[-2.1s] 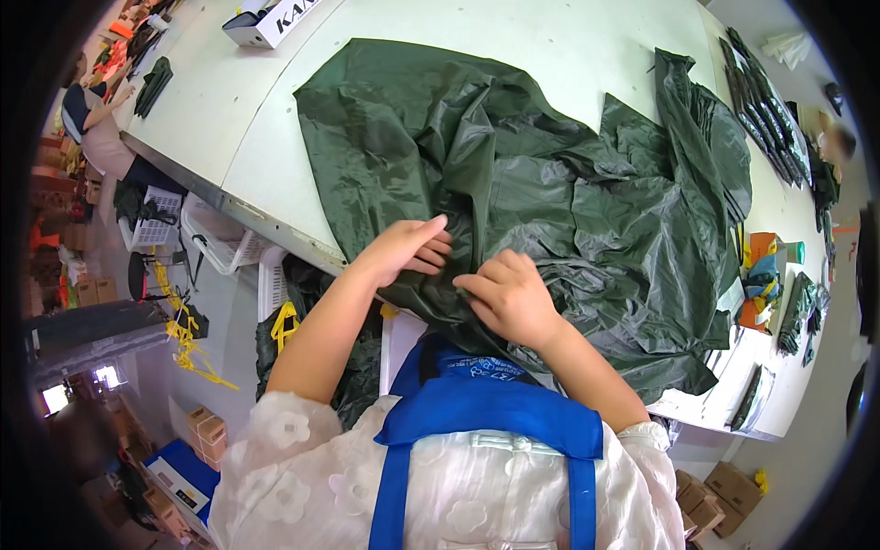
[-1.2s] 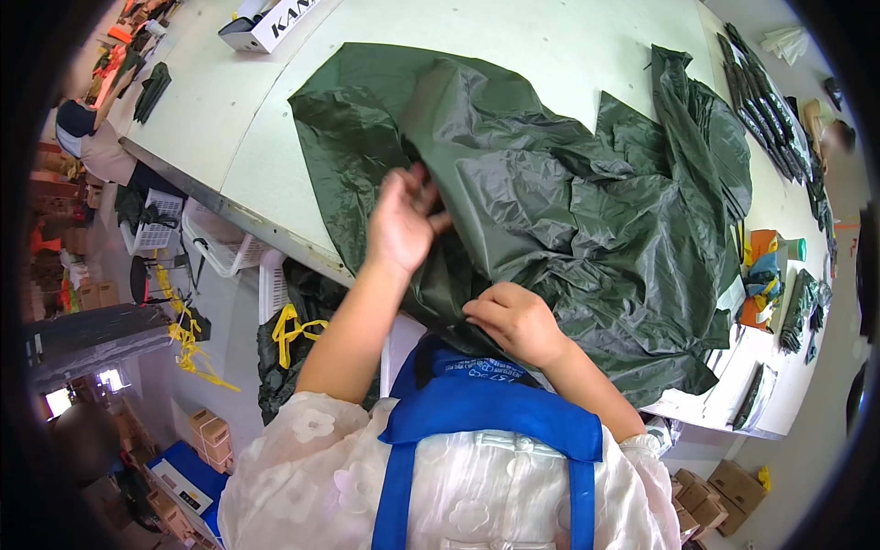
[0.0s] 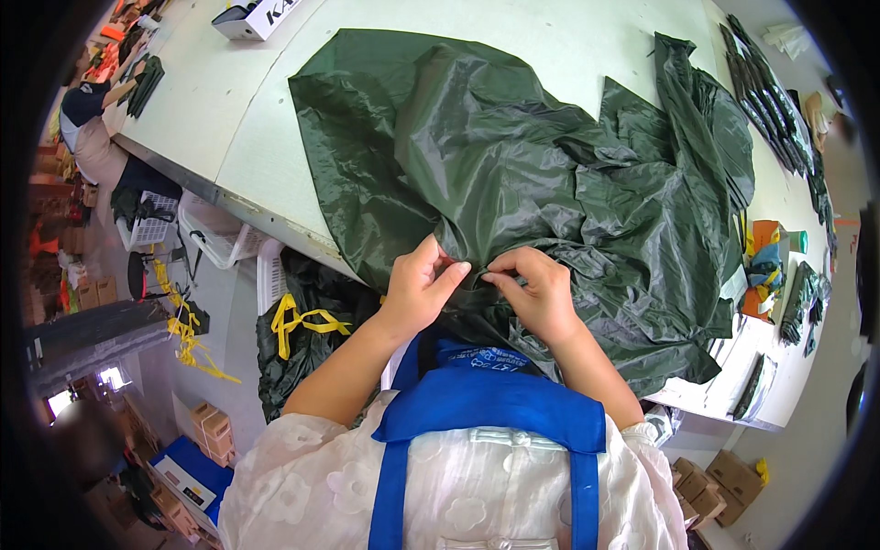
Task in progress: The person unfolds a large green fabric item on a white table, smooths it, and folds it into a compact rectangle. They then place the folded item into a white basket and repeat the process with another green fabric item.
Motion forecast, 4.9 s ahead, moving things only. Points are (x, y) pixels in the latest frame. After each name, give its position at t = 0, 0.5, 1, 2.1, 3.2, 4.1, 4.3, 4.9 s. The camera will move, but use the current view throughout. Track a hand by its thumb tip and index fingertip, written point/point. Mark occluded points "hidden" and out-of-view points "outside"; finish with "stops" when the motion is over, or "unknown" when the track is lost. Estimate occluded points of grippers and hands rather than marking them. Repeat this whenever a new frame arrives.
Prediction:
large dark green raincoat: (536, 213) (574, 219) (561, 226) (466, 159) (452, 164) (398, 151) (402, 152) (403, 158)
small red thread snips: (512, 276) hidden hidden hidden hidden hidden hidden (368, 271)
left hand: (466, 266)/(466, 252) (424, 248)/(430, 231) (501, 258)/(530, 241) (396, 160)/(394, 99) (296, 142)/(290, 121) (285, 202)/(276, 200) (282, 194)/(274, 169) (276, 195)/(265, 158)
right hand: (492, 279)/(498, 271) (694, 230)/(718, 229) (708, 277)/(716, 280) (458, 140)/(450, 132) (672, 110)/(662, 94) (396, 212)/(378, 197) (387, 248)/(371, 238) (363, 268)/(353, 256)

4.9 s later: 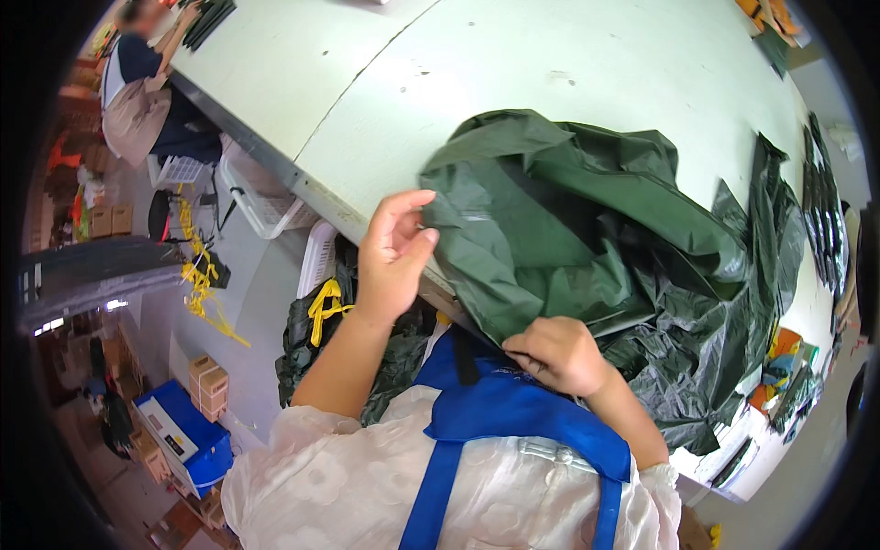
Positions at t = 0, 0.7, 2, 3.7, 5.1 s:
large dark green raincoat: (605, 268) (632, 286) (624, 289) (810, 84) (674, 262)
left hand: (427, 243)/(426, 195) (579, 184)/(603, 139) (411, 233)/(403, 220) unknown
right hand: (520, 352)/(518, 343) (721, 353)/(727, 351) (761, 312)/(762, 318) unknown

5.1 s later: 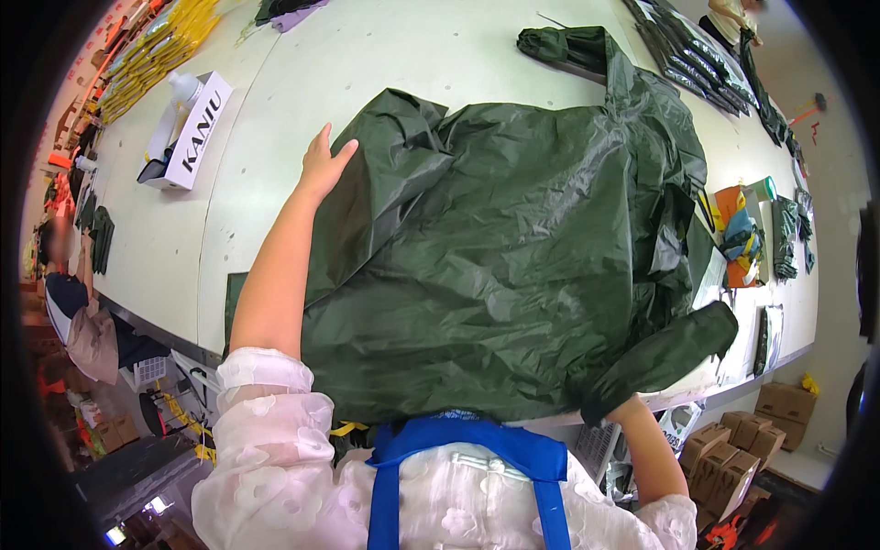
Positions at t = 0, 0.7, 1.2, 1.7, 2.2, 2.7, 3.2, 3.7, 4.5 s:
large dark green raincoat: (502, 254) (506, 245) (499, 229) (452, 243) (453, 241) (487, 311) (491, 303) (476, 317) (432, 257)
left hand: (354, 146)/(325, 127) (460, 295)/(451, 247) (351, 334)/(345, 327) (130, 311)/(130, 304) (87, 244)/(89, 238) (306, 375)/(286, 348) (340, 254)/(338, 259) (344, 435)/(338, 423) (191, 105)/(171, 106)
right hand: (592, 398)/(593, 380) (731, 236)/(733, 235) (605, 104)/(626, 115) (741, 171)/(732, 173) (768, 198)/(768, 195) (760, 285)/(754, 277) (757, 275)/(752, 280) (749, 271)/(743, 275) (741, 153)/(736, 146)

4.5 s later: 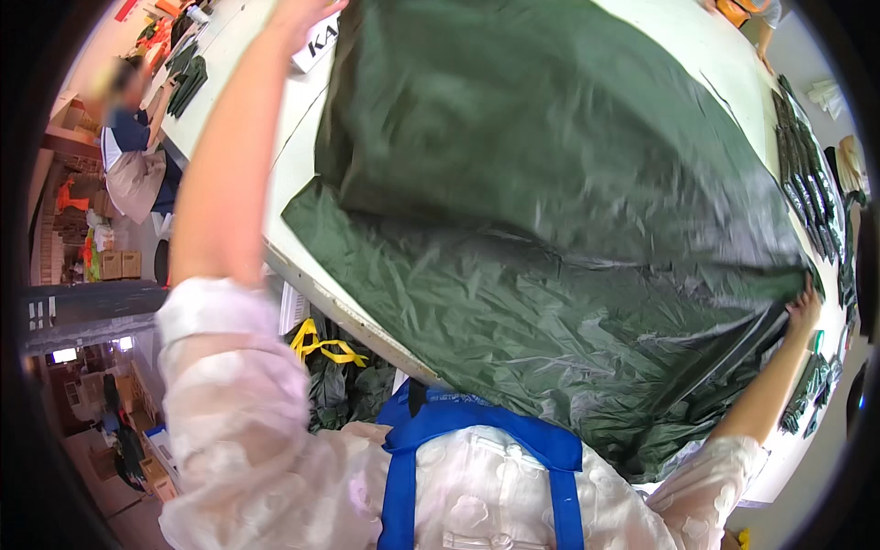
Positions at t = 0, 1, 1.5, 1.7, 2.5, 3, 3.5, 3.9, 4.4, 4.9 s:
large dark green raincoat: (536, 247) (546, 253) (600, 290) (613, 300) (622, 321) (620, 329) (606, 319) (595, 312) (597, 308) (559, 298)
small red thread snips: hidden hidden (670, 471) (697, 461) stops
left hand: outside (436, 253)/(438, 213) (524, 383)/(546, 352) (581, 452)/(596, 415) (567, 445)/(564, 435) (559, 474)/(563, 450) (538, 436)/(546, 407) (533, 417)/(546, 391) (537, 419)/(543, 393) (410, 313)/(395, 300)
right hand: (816, 299)/(815, 289) (595, 315)/(618, 290) (694, 453)/(699, 455) (720, 423)/(721, 422) (695, 394)/(706, 381) (666, 453)/(676, 431) (680, 444)/(685, 429) (725, 406)/(731, 401) (662, 438)/(674, 421) (541, 447)/(555, 420)

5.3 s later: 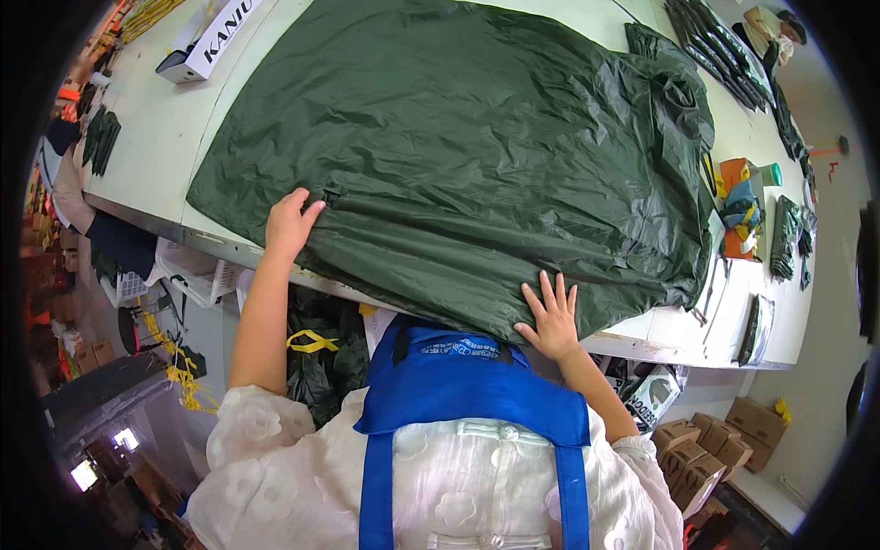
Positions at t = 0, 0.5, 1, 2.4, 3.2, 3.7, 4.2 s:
large dark green raincoat: (461, 165) (436, 165) (417, 182) (450, 169) (466, 175) (450, 177) (448, 171)
left hand: (318, 199)/(304, 196) (431, 289)/(432, 265) (374, 292)/(353, 258) (317, 190)/(308, 193) (344, 226)/(341, 196) (257, 235)/(251, 239) (251, 148)/(250, 143)
right hand: (515, 328)/(523, 287) (443, 249)/(447, 227) (460, 239)/(458, 217) (522, 293)/(551, 265) (576, 295)/(605, 271) (567, 354)/(556, 334) (641, 259)/(650, 253)

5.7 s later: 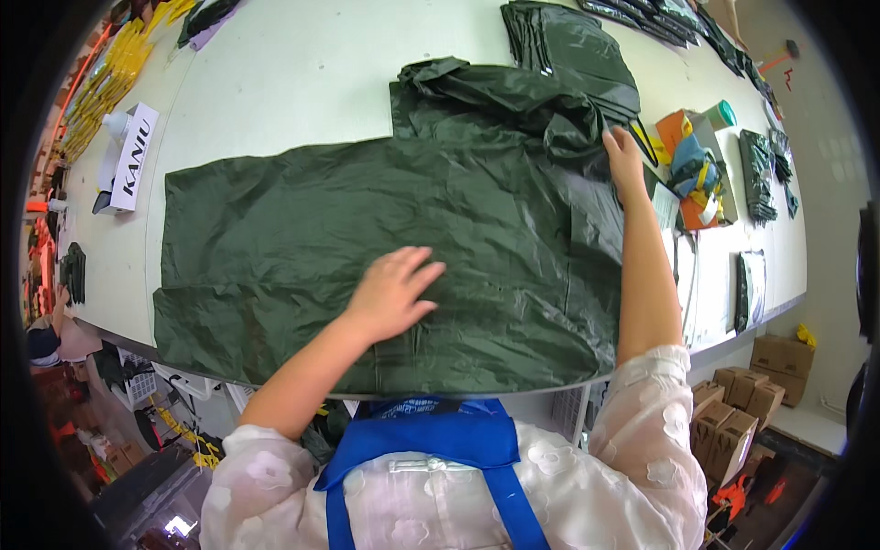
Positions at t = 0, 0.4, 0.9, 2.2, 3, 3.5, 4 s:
large dark green raincoat: (406, 254) (413, 241) (427, 238) (442, 256) (389, 258) (328, 270) (351, 273)
left hand: (420, 304)/(428, 264) (516, 233)/(524, 193) (529, 205)/(531, 172) (443, 173)/(438, 145) (283, 196)/(251, 188) (364, 335)/(353, 297) (445, 341)/(455, 340)
right hand: (605, 140)/(615, 132) (548, 87)/(561, 74) (534, 119)/(534, 102) (590, 282)/(576, 269) (535, 267)/(546, 225) (379, 282)/(390, 221) (466, 224)/(470, 227)

